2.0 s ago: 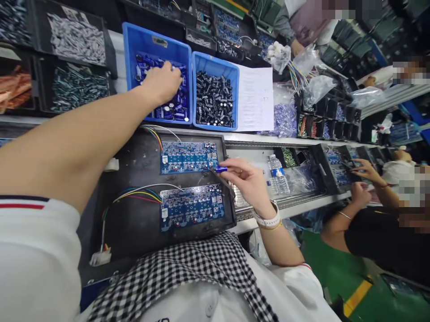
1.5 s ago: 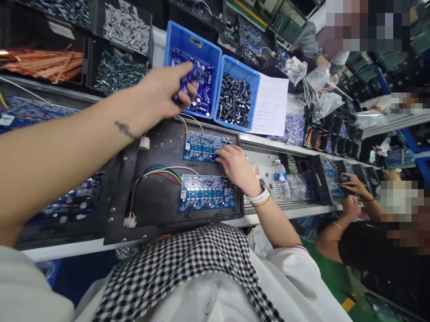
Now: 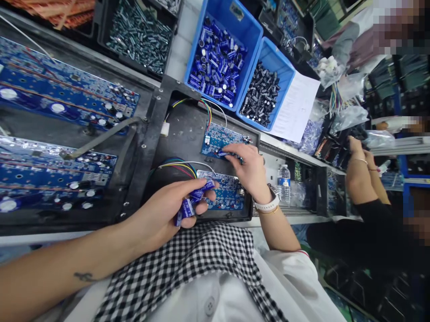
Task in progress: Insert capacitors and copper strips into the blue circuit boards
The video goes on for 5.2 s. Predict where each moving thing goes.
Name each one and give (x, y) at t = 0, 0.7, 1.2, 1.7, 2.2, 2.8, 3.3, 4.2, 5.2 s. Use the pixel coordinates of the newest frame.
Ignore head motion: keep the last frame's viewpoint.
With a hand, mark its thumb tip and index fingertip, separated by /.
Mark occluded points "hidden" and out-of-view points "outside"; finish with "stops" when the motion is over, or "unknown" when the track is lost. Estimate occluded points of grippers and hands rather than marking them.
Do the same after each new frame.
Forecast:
handful of blue capacitors: (193, 200) (191, 193) (190, 193) (186, 196) (184, 194) (206, 259) (207, 251) (200, 245) (182, 249)
blue capacitor: hidden hidden hidden (211, 158) (208, 151) (212, 147) stops
left hand: (208, 182)/(214, 189) (202, 171)/(212, 181) (206, 174)/(209, 184) (204, 174)/(210, 179) (194, 168)/(204, 181) (221, 225)/(229, 233) (217, 228)/(224, 243) (207, 240)/(216, 239) (193, 228)/(196, 249)
right hand: (229, 155)/(221, 153) (229, 155)/(219, 154) (230, 156)/(217, 155) (211, 163)/(208, 157) (210, 152)/(203, 149) (236, 211)/(233, 205) (232, 210)/(230, 205) (220, 210)/(215, 206) (203, 217)/(198, 209)

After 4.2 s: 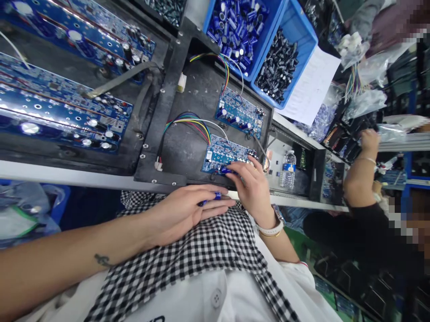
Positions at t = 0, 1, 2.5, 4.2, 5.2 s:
handful of blue capacitors: (211, 198) (194, 200) hidden hidden hidden
left hand: (218, 195)/(228, 193) (204, 182)/(207, 199) (282, 85)/(284, 72) unknown
right hand: (230, 173)/(225, 169) (214, 174)/(209, 166) (282, 98)/(277, 95) (268, 120)/(256, 122) (261, 142)/(260, 140)

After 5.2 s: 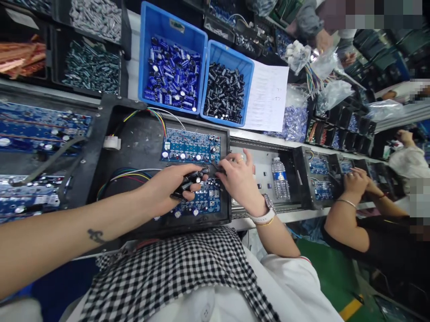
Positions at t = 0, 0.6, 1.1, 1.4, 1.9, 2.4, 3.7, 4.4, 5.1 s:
handful of black capacitors: (191, 182) (197, 190) (197, 187) (195, 187) (197, 189) (199, 204) (197, 188) (186, 208) (189, 227)
left hand: (203, 172)/(206, 173) (211, 176)/(216, 177) (210, 174)/(214, 180) (210, 169)/(209, 177) (211, 172)/(216, 176) (217, 188)/(222, 193) (209, 174)/(209, 178) (202, 189)/(204, 194) (199, 199)/(201, 216)
right hand: (218, 171)/(216, 170) (219, 162)/(214, 160) (218, 159)/(212, 157) (217, 161)/(209, 159) (221, 157)/(218, 157) (206, 149)/(199, 147) (220, 153)/(218, 152) (224, 160)/(223, 160) (210, 192)/(203, 181)

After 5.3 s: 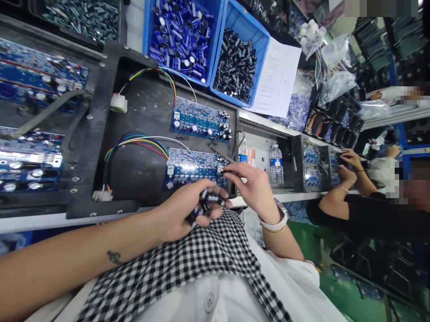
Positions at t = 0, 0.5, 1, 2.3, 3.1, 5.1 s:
handful of black capacitors: (207, 203) (197, 220) (200, 227) (202, 219) (208, 218) hidden
left hand: (219, 185)/(226, 196) (218, 192)/(221, 206) (224, 186)/(219, 209) (218, 187)/(214, 209) (223, 203)/(229, 205) (225, 111)/(222, 117)
right hand: (227, 177)/(219, 174) (224, 175)/(218, 173) (213, 208)/(210, 178) (227, 190)/(216, 184) (231, 180)/(225, 175) (231, 191)/(225, 187)

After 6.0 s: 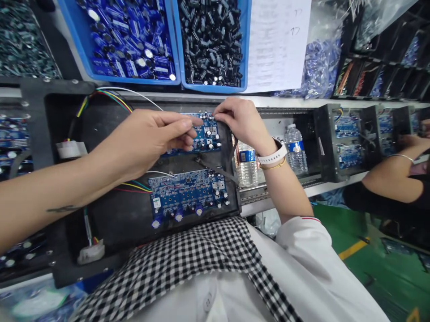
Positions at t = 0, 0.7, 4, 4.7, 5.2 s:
bunch of copper strips: hidden hidden (202, 131) (154, 159) (65, 137)
copper strip: hidden hidden hidden (194, 162) (163, 132)
left hand: (194, 126)/(202, 128) (198, 130)/(196, 132) (209, 146)/(197, 153) (184, 177)/(179, 137) (93, 141)/(108, 151)
right hand: (218, 115)/(213, 119) (217, 117)/(214, 120) (224, 178)/(227, 181) (204, 170)/(204, 176) (165, 128)/(159, 132)

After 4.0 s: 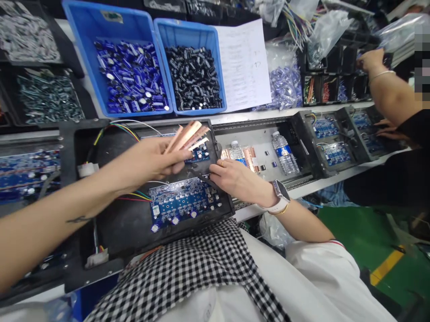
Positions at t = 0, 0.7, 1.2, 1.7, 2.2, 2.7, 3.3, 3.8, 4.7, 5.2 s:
bunch of copper strips: (186, 141) (148, 161) (88, 155) (96, 163) (94, 166) (100, 182) (144, 257) (111, 253) (39, 243) (50, 227)
copper strip: hidden (180, 164) (160, 148) (151, 151) (164, 155) (164, 156) (175, 150) stops
copper strip: hidden hidden hidden hidden hidden hidden (164, 211) (171, 203) (169, 212) (170, 217)
left hand: (193, 152)/(185, 159) (168, 169)/(167, 146) (107, 156)/(117, 164) (116, 164)/(129, 166) (108, 170)/(124, 179) (118, 187)/(118, 192) (151, 256)/(163, 247) unknown
right hand: (213, 181)/(218, 184) (182, 163)/(185, 170) (160, 144)/(156, 148) (141, 154)/(136, 148) (165, 153)/(161, 158) (165, 156)/(164, 164) (183, 211)/(169, 211) (179, 203)/(170, 203) (178, 218)/(168, 219) (194, 213)/(188, 212)

